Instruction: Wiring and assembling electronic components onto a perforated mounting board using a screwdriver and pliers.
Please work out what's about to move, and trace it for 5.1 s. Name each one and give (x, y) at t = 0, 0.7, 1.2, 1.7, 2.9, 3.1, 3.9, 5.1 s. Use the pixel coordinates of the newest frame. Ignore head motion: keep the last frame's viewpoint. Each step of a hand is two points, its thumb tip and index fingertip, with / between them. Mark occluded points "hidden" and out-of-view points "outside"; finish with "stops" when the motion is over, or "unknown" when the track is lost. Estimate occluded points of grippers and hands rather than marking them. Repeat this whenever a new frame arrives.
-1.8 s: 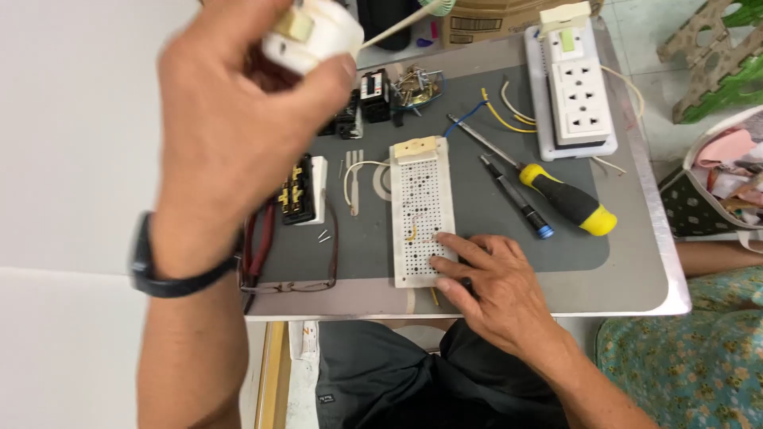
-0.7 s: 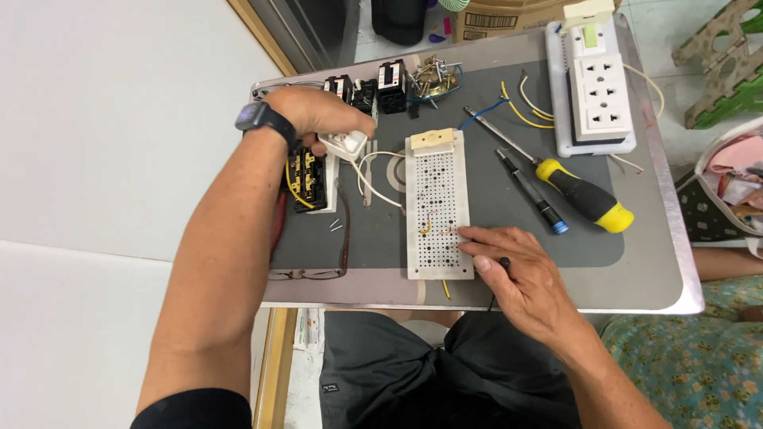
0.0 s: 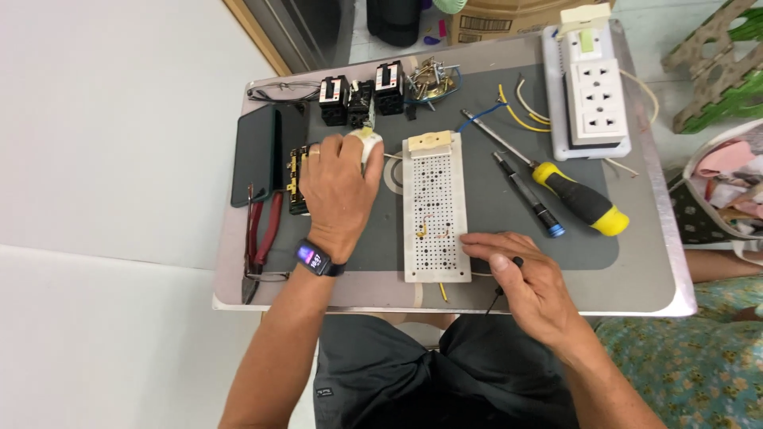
beige fuse holder cover: (429, 142) (429, 142) (435, 144) (447, 148) hidden hidden (343, 183) (343, 183)
small black screwdriver: (507, 278) (486, 276) (484, 232) (481, 194) (502, 200) (523, 205) (472, 122) hidden
left hand: (378, 148)/(355, 151) (418, 153)/(412, 125) (427, 155)/(408, 146) (440, 160)/(433, 149) (329, 169)/(326, 162) (349, 186)/(347, 196) (442, 176)/(425, 135) (436, 155)/(438, 143)
right hand: (495, 251)/(464, 248) (463, 275)/(449, 252) (444, 279)/(435, 257) (470, 193)/(469, 163) (494, 198)/(491, 186) (524, 196)/(519, 201) (448, 113)/(446, 114) (422, 128)/(450, 133)

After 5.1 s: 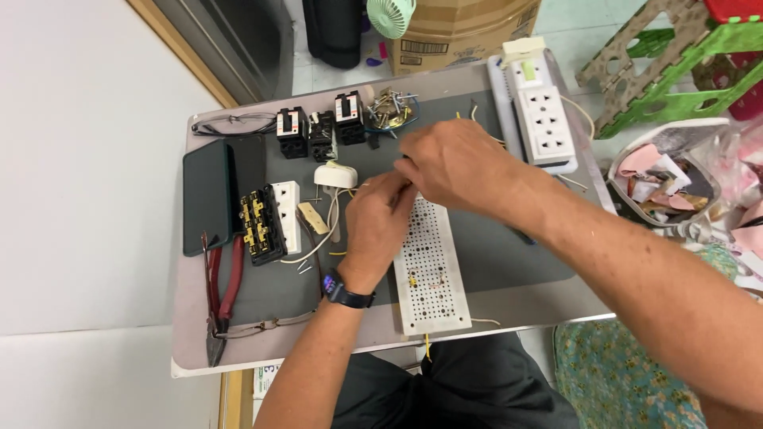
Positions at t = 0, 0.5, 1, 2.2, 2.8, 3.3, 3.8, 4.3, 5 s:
left hand: (412, 186)/(413, 173) (411, 184)/(409, 181) (409, 186)/(408, 188) (405, 200)/(397, 161) (409, 198)/(403, 161) (405, 200)/(400, 167) (409, 198)/(403, 160) (406, 200)/(399, 163) (408, 201)/(405, 163)
right hand: (398, 162)/(426, 164) (391, 167)/(427, 171) (397, 177)/(411, 166) (405, 183)/(394, 167) (403, 178)/(393, 169) (394, 174)/(402, 171) (406, 177)/(393, 171) (396, 178)/(398, 168) (404, 180)/(402, 171)

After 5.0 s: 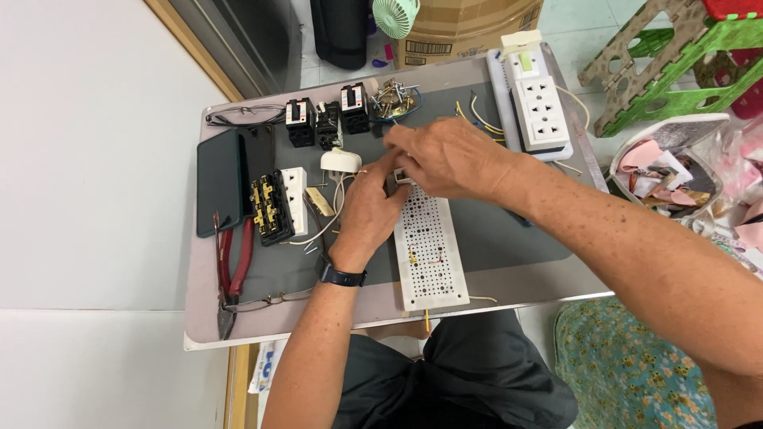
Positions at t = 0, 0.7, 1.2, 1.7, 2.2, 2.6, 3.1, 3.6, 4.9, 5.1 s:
white perforated mounting board: (428, 240) (428, 240) (428, 240) (428, 240) (428, 240) (428, 240) (426, 224) stops
white fuse holder base with blue and white wires: (403, 176) (403, 176) (403, 176) (421, 172) (415, 164) (420, 147) (405, 87) (328, 26) (315, 188) (318, 180)
small black screwdriver: hidden hidden hidden (484, 146) (461, 209) (478, 202) (478, 218) (470, 232) (518, 224) (525, 226)
left hand: (408, 180)/(406, 144) (411, 181)/(416, 155) (413, 176)/(408, 140) (415, 180)/(413, 165) (413, 171)/(409, 156) (416, 163)/(418, 141) (401, 95)/(397, 77) (355, 9)/(353, 23) (297, 188)/(309, 181) (304, 185)/(315, 184)
right hand: (404, 158)/(402, 151) (395, 160)/(399, 146) (409, 160)/(396, 146) (455, 145)/(442, 132) (450, 216)/(439, 209) (465, 222)/(445, 211) (427, 228)/(445, 198) (428, 231)/(448, 196) (484, 228)/(486, 206) (487, 228)/(486, 208)

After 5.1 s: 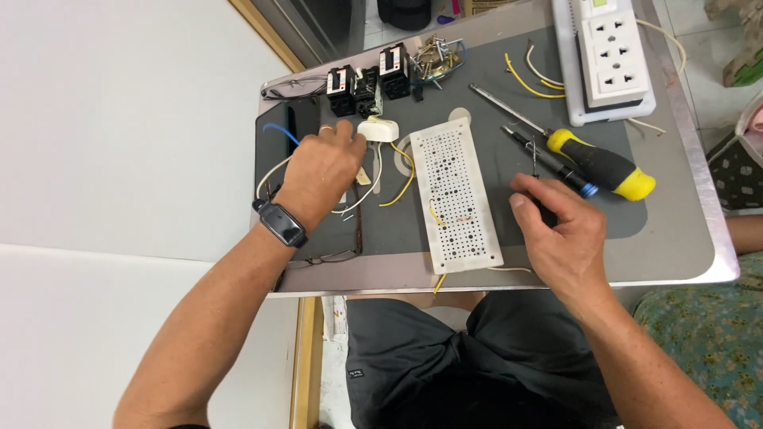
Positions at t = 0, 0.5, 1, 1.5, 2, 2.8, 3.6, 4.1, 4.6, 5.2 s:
white perforated mounting board: (455, 197) (455, 197) (455, 197) (455, 197) (451, 194) (434, 155) (438, 165) (437, 180) stops
white fuse holder base with blue and white wires: (345, 147) (352, 128) (197, 93) (330, 137) (332, 130) stops
small black screwdriver: (539, 194) (539, 196) (539, 196) (536, 194) (480, 202) (480, 202) (480, 202) (480, 202) (480, 202) (492, 201)
loose yellow and white wires: (440, 282) (440, 282) (440, 282) (440, 282) (440, 282) (438, 225) (548, 275) (456, 300) (242, 179) (274, 177)
black socket block with brass contacts: (305, 177) (305, 177) (305, 177) (305, 177) (305, 177) (305, 177) (305, 177) (305, 177) (305, 177) (313, 203)
left hand: (337, 152)/(347, 152) (340, 149)/(356, 133) (200, 98)/(175, 60) (309, 139)/(318, 117) (444, 236)/(408, 188) (418, 219)/(389, 156) (462, 232)/(419, 166) (454, 304)/(460, 316) (268, 180)/(269, 196) (312, 183)/(285, 166)
right hand: (518, 197)/(517, 175) (518, 198)/(515, 180) (520, 197)/(509, 189) (515, 196)/(508, 182) (477, 228)/(489, 188) (415, 244)/(433, 184) (559, 261)/(555, 254) (467, 298)/(463, 295) (491, 222)/(506, 187) (493, 212)/(507, 216)

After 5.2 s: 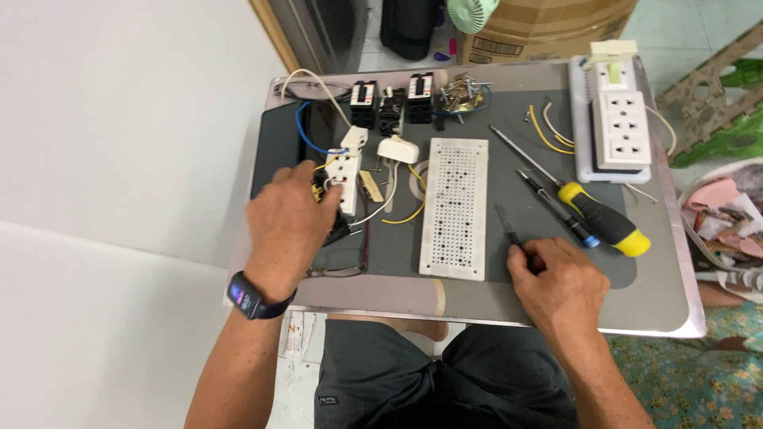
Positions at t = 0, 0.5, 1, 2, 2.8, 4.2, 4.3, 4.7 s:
loose yellow and white wires: (328, 181) (316, 195) stops
black circuit breaker with worn white label: (391, 112) (391, 112) (393, 108) (417, 117) (450, 177) (459, 193) stops
left hand: (338, 192)/(311, 169) (389, 116)/(378, 100) (408, 98)/(388, 65) (408, 105)/(418, 108) (444, 189)/(436, 140) (517, 122)/(507, 123) (518, 121)/(507, 127) (505, 112)/(515, 124)
right hand: (512, 248)/(525, 254) (510, 246)/(529, 254) (544, 245)/(541, 258) (551, 245)/(548, 261) (549, 246)/(546, 260) (530, 252)/(550, 242) (532, 250)/(550, 242) (549, 249)/(555, 246)

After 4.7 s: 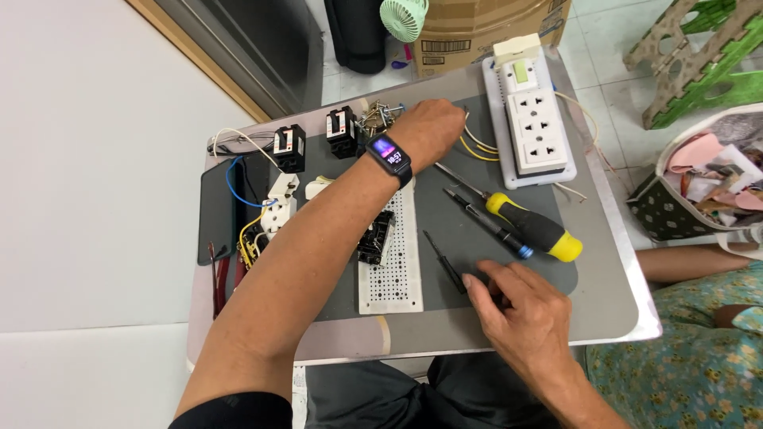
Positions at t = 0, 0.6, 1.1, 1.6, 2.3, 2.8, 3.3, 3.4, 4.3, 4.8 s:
black circuit breaker with worn white label: (376, 237) (376, 237) (376, 237) (376, 237) (376, 237) (376, 237) (376, 237) (376, 237) (339, 222) (340, 223)
precision screwdriver with blue cap: (489, 224) (487, 228) (444, 270) (444, 286) (451, 282) (456, 278) (469, 272) (469, 270) (416, 272) (416, 274)
small silver screw: hidden hidden (391, 236) (397, 236) (413, 236) (418, 227) (430, 223) (431, 223) (359, 232) (357, 233)
left hand: (427, 128)/(441, 137) (326, 185)/(324, 159) (379, 239)/(380, 215) (382, 237)/(378, 207) (397, 240)/(395, 213) (417, 253)/(405, 218) (399, 261)/(358, 216) (403, 258)/(361, 210) (327, 217)/(320, 188) (331, 220)/(316, 189)
right hand: (471, 273)/(478, 269) (495, 261)/(516, 253) (460, 314)/(462, 289) (460, 323)/(468, 300) (462, 303)/(460, 286) (464, 296)/(460, 279) (477, 292)/(479, 277) (479, 291)/(481, 275) (422, 287)/(422, 270) (423, 287)/(422, 271)

